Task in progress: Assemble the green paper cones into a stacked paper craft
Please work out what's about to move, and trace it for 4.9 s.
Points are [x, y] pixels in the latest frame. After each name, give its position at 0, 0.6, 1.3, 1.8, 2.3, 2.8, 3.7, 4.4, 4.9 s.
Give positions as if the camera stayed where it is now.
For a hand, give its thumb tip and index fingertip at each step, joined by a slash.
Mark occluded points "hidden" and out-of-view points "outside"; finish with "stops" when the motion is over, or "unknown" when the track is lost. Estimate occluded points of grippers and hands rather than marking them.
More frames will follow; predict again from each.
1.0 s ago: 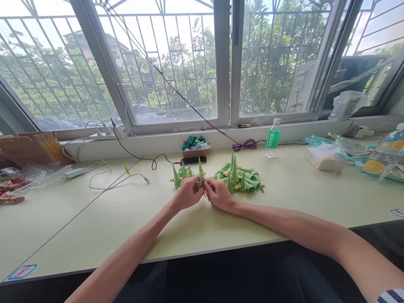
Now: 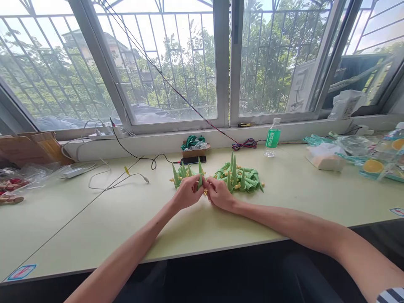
left hand: [203, 186]/[200, 188] [205, 186]/[198, 188] [206, 184]/[206, 181] [207, 185]/[207, 182] [207, 181]/[205, 179] [205, 183]/[204, 180] stops
right hand: [204, 182]/[208, 191] [204, 181]/[208, 190] [206, 180]/[206, 184] [207, 179]/[208, 183] [206, 181]/[206, 182] [204, 182]/[205, 183] [204, 182]/[205, 187] stops

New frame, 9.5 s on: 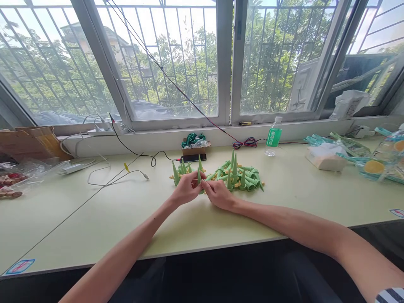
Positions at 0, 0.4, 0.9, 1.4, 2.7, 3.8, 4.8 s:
left hand: [204, 184]/[205, 181] [204, 184]/[205, 182] [204, 184]/[205, 182] [204, 184]/[205, 181] [207, 180]/[209, 177] [207, 177]/[204, 186] [200, 168]/[204, 174]

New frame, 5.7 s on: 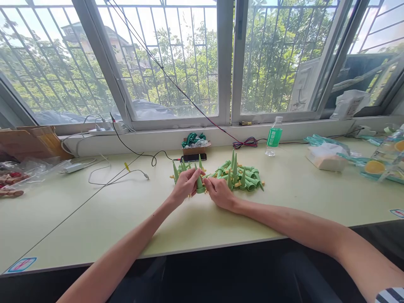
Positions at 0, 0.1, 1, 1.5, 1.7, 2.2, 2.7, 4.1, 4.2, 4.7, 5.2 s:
left hand: [203, 169]/[204, 177] [203, 170]/[204, 178] [208, 177]/[207, 178] [206, 174]/[206, 176] [206, 172]/[204, 175] stops
right hand: [205, 180]/[210, 190] [204, 180]/[210, 191] [205, 180]/[212, 193] [206, 178]/[211, 189] [205, 180]/[210, 187] [202, 182]/[207, 184] [203, 181]/[204, 180] [205, 180]/[212, 193] [206, 179]/[211, 192] [206, 181]/[212, 194] [206, 180]/[208, 188]

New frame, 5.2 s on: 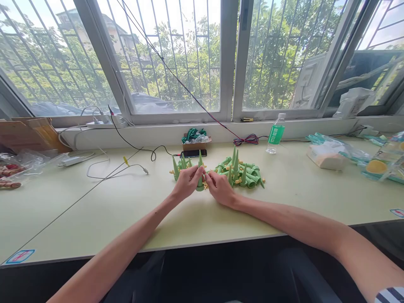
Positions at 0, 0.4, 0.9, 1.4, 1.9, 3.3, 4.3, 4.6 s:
right hand: [206, 176]/[208, 184] [204, 177]/[204, 175] [204, 179]/[201, 175] [203, 180]/[201, 178] [202, 182]/[203, 182] [202, 183]/[203, 186] stops

